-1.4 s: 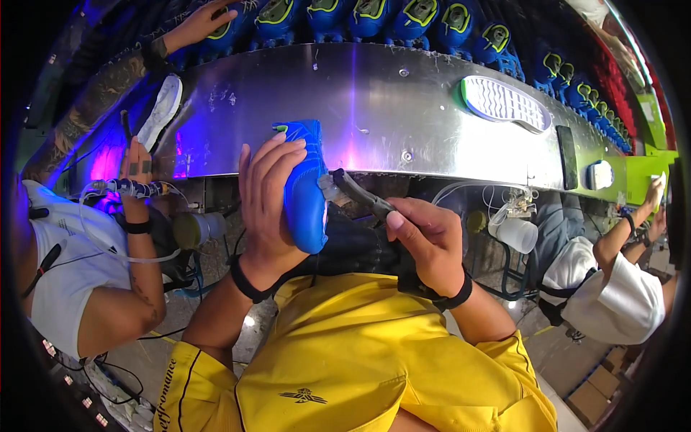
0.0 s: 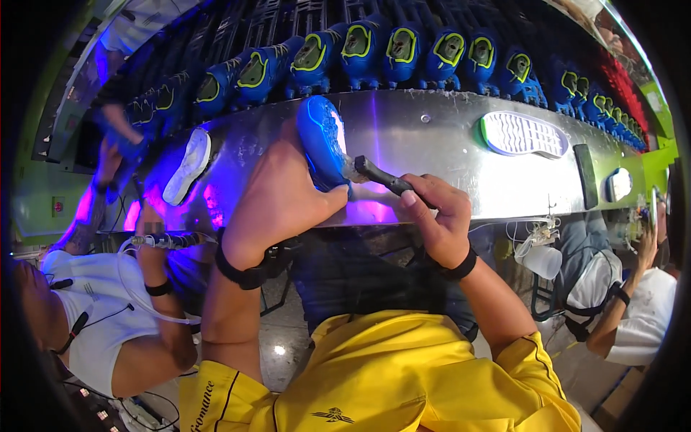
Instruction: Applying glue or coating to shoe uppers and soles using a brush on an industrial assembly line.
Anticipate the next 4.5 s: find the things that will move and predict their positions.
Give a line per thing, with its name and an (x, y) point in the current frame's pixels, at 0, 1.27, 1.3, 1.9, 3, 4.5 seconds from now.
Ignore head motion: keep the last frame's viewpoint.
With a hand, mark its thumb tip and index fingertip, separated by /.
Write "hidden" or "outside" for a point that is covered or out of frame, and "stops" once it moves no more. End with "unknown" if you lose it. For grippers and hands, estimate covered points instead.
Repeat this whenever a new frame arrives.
black-handled glue brush: (385, 179) (428, 197) (427, 194) (433, 228) (508, 178) (578, 217)
blue shoe upper with lime collar: (323, 143) (369, 232) (369, 232) (364, 214) (418, 189) (586, 94)
left hand: (334, 189)/(319, 134) (371, 260)/(345, 165) (372, 261)/(346, 166) (358, 225)/(345, 152) (371, 183)/(396, 178) (575, 92)/(570, 69)
right hand: (402, 196)/(401, 181) (452, 225)/(454, 207) (452, 219)/(454, 202) (460, 247)/(457, 229) (542, 197)/(545, 171) (583, 233)/(574, 228)

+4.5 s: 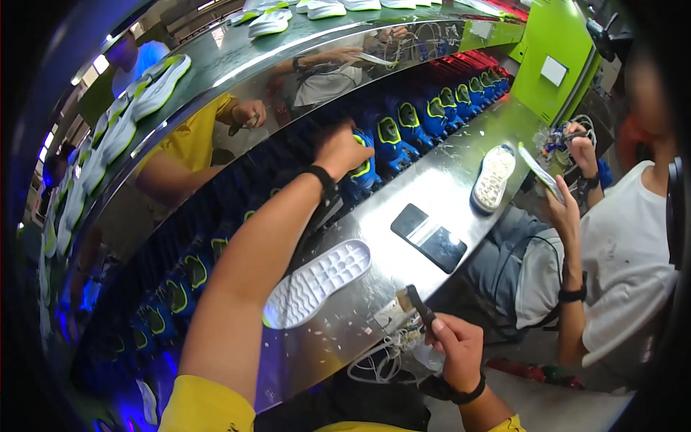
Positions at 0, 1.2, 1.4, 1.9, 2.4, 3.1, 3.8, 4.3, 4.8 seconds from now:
black-handled glue brush: (421, 310) (310, 384) (265, 390) (232, 396) (236, 414) outside (239, 427) (205, 405) (214, 399)
blue shoe upper with lime collar: (362, 160) (328, 188) (328, 188) (328, 188) (328, 188) (328, 188) hidden hidden hidden
blue shoe upper with lime collar: hidden (166, 348) (167, 386) outside outside outside (214, 419) (187, 401) (176, 387)
left hand: (370, 151)/(353, 130) (145, 356)/(155, 327) (194, 405)/(156, 376) outside/(196, 431) outside outside/(199, 429) (225, 427)/(187, 406) (200, 413)/(172, 392) (197, 409)/(169, 383)
right hand: (434, 324)/(423, 323) (327, 401)/(326, 392) (283, 408)/(284, 397) (244, 406)/(251, 401) (247, 422)/(252, 416) outside outside/(252, 429) (220, 415)/(213, 403) (226, 408)/(223, 398)

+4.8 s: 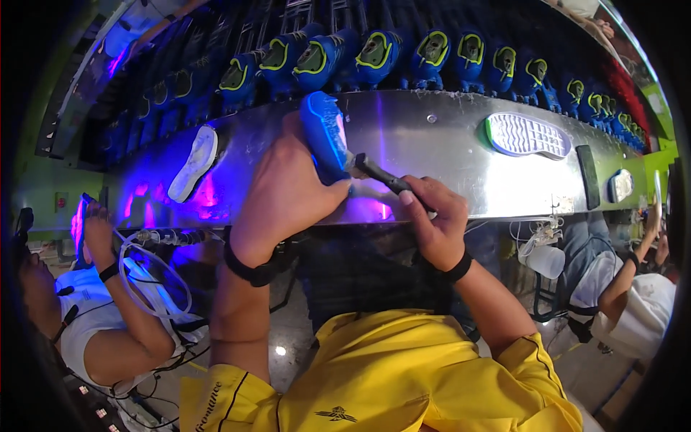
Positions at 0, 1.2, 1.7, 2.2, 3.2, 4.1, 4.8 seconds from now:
black-handled glue brush: (384, 177) (429, 201) (436, 232) (457, 218) (486, 183) (584, 163) (586, 196)
blue shoe upper with lime collar: (326, 136) (367, 215) (356, 200) (365, 198) (399, 207) (533, 124) (587, 92)
left hand: (335, 182)/(317, 127) (369, 238)/(352, 161) (349, 207)/(332, 142) (341, 169)/(352, 157) (390, 214)/(416, 231) (550, 90)/(520, 85) (601, 90)/(584, 81)
right hand: (400, 196)/(402, 181) (456, 225)/(457, 209) (465, 251)/(462, 235) (495, 238)/(494, 218) (526, 203)/(525, 176) (595, 191)/(581, 180) (585, 216)/(582, 204)

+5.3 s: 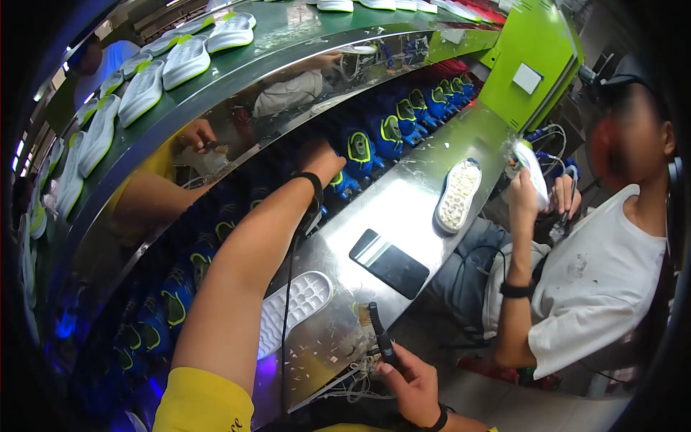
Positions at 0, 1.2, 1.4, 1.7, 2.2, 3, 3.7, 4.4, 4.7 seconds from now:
black-handled glue brush: (381, 335) (280, 331) (280, 331) (280, 331) (280, 331) (277, 323) (260, 387) (228, 409) (217, 414)
blue shoe upper with lime collar: hidden hidden hidden hidden hidden (276, 206) outside outside outside
left hand: (344, 159)/(327, 156) (191, 349)/(187, 331) (194, 358)/(190, 338) (210, 346)/(204, 332) (209, 270)/(204, 256) (265, 180)/(261, 189) outside outside outside
right hand: (381, 369)/(382, 342) outside/(276, 431) outside outside (267, 420)/(277, 426) (290, 361)/(292, 347) (283, 413)/(277, 395) (243, 428)/(246, 421) (231, 429)/(235, 431)

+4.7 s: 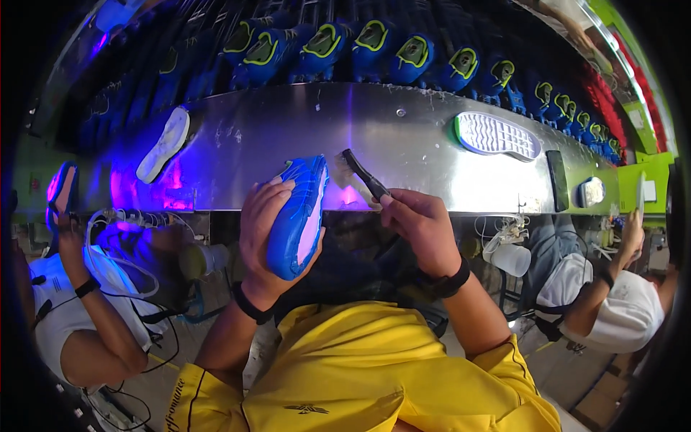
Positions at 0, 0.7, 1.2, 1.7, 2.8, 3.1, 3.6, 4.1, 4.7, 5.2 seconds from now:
black-handled glue brush: (366, 177) (509, 153) (501, 158) (493, 163) stops
blue shoe upper with lime collar: (299, 216) (370, 140) (508, 146) (536, 83) (549, 97) stops
blue shoe upper with lime collar: (541, 97) (541, 97) (541, 97) (541, 97) (574, 118) (447, 180) (220, 168) (230, 156) (243, 135) (227, 151)
blue shoe upper with lime collar: (498, 79) (498, 79) (498, 79) (498, 79) (498, 79) (498, 79) (498, 79) (498, 79) (513, 84) (528, 85)
left hand: (314, 227)/(288, 192) (377, 159)/(368, 88) (509, 161)/(492, 105) (392, 189)/(393, 149) (359, 215)/(367, 168) (401, 216)/(400, 143) (227, 181)/(202, 142) (249, 163)/(229, 144) (250, 149)/(230, 109) (227, 178)/(215, 138)
right hand: (385, 199)/(377, 208) (504, 184)/(522, 164) (546, 177)/(524, 164) (537, 84)/(540, 92) (585, 138)/(573, 138) (495, 212)/(471, 211) (489, 181)/(504, 169) (494, 171)/(508, 167) (524, 77)/(527, 85) (537, 81)/(536, 89)

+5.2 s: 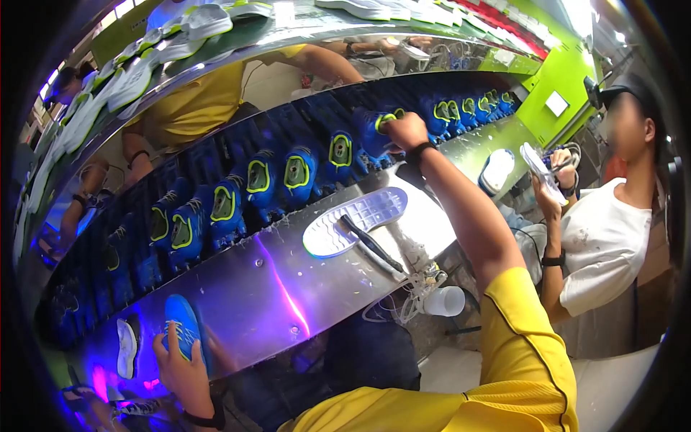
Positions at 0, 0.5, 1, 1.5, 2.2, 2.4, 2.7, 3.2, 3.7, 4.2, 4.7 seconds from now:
black-handled glue brush: (370, 243) (370, 243) (366, 226) (263, 323) (255, 354) (247, 337) (255, 363) (266, 381) (254, 362) (228, 325) (248, 333)
blue shoe upper with lime collar: (184, 329) (168, 339) stops
blue shoe upper with lime collar: (380, 132) (297, 356) (181, 355) (215, 385) (218, 394) (219, 394) (220, 394) (219, 388) (214, 365) (185, 331) (182, 318)
left hand: (194, 349)/(170, 324) (262, 403)/(256, 320) (176, 352)/(164, 340) (241, 380)/(199, 366) (248, 387)/(214, 385) unknown
right hand: (385, 124)/(389, 129) (359, 333)/(337, 340) (372, 243)/(381, 234) (287, 337)/(285, 340) (272, 359)/(276, 363) (264, 347)/(272, 346) (272, 369)/(278, 372) (286, 390)/(286, 390) (281, 373)/(278, 359) (244, 335)/(243, 323) (261, 339)/(263, 333)

